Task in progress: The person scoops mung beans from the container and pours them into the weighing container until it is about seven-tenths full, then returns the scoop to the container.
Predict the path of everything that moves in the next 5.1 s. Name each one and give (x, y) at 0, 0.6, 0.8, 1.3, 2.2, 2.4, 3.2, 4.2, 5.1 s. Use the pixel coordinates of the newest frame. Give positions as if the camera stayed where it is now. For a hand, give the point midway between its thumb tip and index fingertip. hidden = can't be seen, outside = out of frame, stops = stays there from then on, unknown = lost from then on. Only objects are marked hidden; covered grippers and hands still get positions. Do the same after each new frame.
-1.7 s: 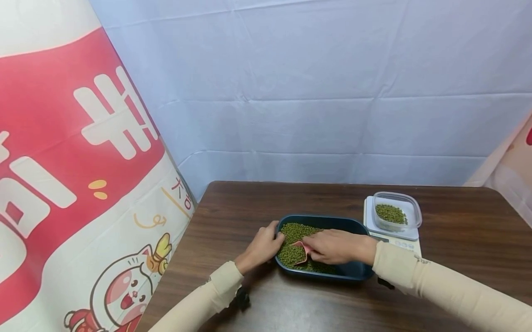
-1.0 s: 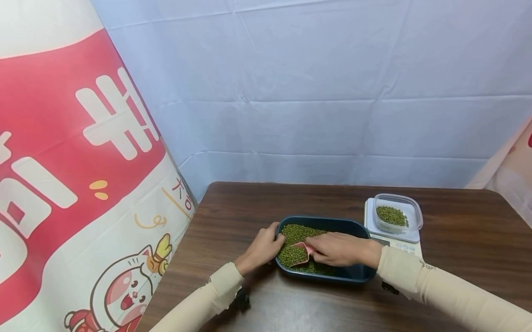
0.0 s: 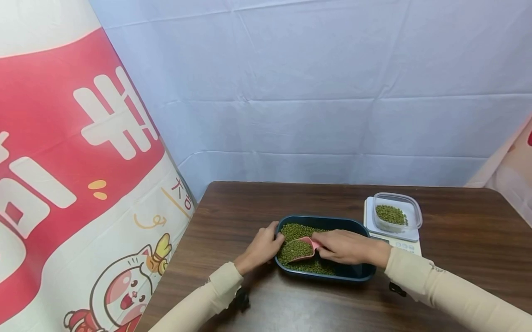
pink plastic scoop: (300, 249) (305, 243) (308, 241) (314, 238) (328, 225) (332, 223) (344, 217) (362, 210) (380, 206)
right hand: (324, 250) (328, 244) (331, 243) (338, 240) (352, 229) (356, 228) (368, 222) (382, 214) (402, 212)

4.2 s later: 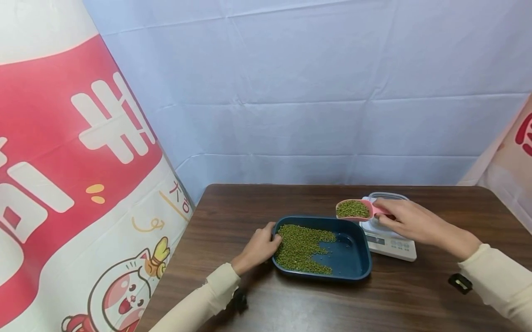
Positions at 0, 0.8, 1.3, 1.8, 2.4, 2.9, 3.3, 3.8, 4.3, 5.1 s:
pink plastic scoop: (357, 209) (375, 205) (383, 203) (388, 202) (394, 201) (398, 201) (403, 201) (409, 204) (412, 206) (413, 206)
right hand: (377, 213) (396, 210) (406, 209) (411, 207) (417, 207) (422, 208) (426, 208) (431, 209) stops

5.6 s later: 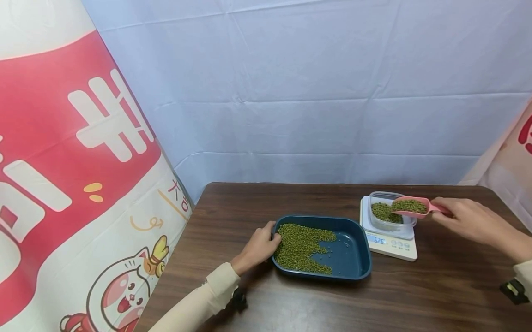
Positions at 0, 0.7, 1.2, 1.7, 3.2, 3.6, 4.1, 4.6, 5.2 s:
pink plastic scoop: (415, 207) (417, 207) (418, 207) (418, 207) (417, 206) (416, 206) (415, 208) (410, 206) (397, 210)
right hand: (435, 210) (437, 210) (437, 211) (438, 213) (440, 211) (439, 211) (440, 212) (436, 212) (420, 214)

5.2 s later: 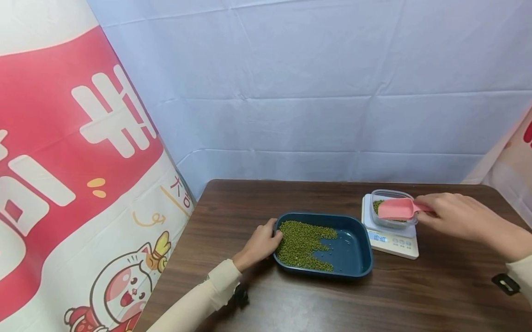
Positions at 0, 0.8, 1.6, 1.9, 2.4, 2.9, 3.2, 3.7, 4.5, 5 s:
pink plastic scoop: (399, 208) (379, 216) (365, 222) (362, 224) (357, 226) (354, 228) (351, 229) (347, 229) (336, 230) (330, 229)
right hand: (422, 213) (398, 216) (383, 222) (379, 225) (373, 226) (368, 228) (367, 228) (363, 228) (354, 230) (346, 229)

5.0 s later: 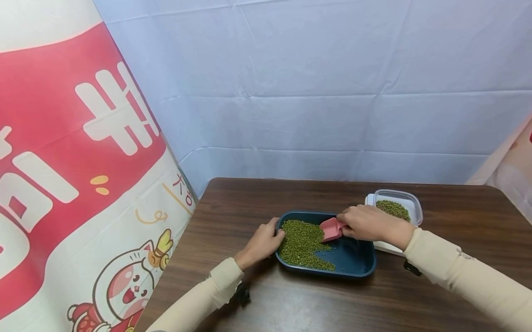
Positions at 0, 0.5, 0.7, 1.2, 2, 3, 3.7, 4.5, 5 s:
pink plastic scoop: (332, 229) (326, 229) (322, 229) (317, 231) (310, 232) (304, 233) stops
right hand: (349, 229) (342, 229) (340, 229) (334, 230) (328, 232) (319, 236) (313, 235) (316, 235) (321, 234)

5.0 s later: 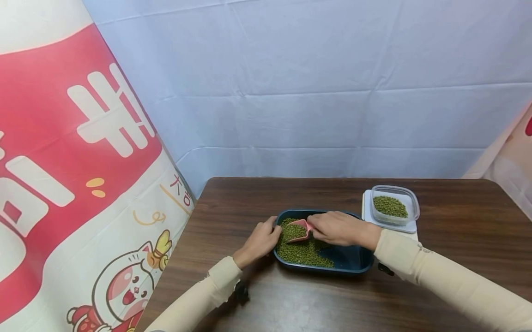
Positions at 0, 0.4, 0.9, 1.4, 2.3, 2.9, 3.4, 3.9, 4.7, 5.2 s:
pink plastic scoop: (298, 231) (300, 229) (304, 226) (308, 223) (318, 221) (327, 218) (336, 215) (345, 209) (362, 207) (372, 204)
right hand: (319, 231) (322, 230) (327, 228) (332, 225) (342, 224) (351, 222) (359, 218) (369, 213) (383, 209) (396, 208)

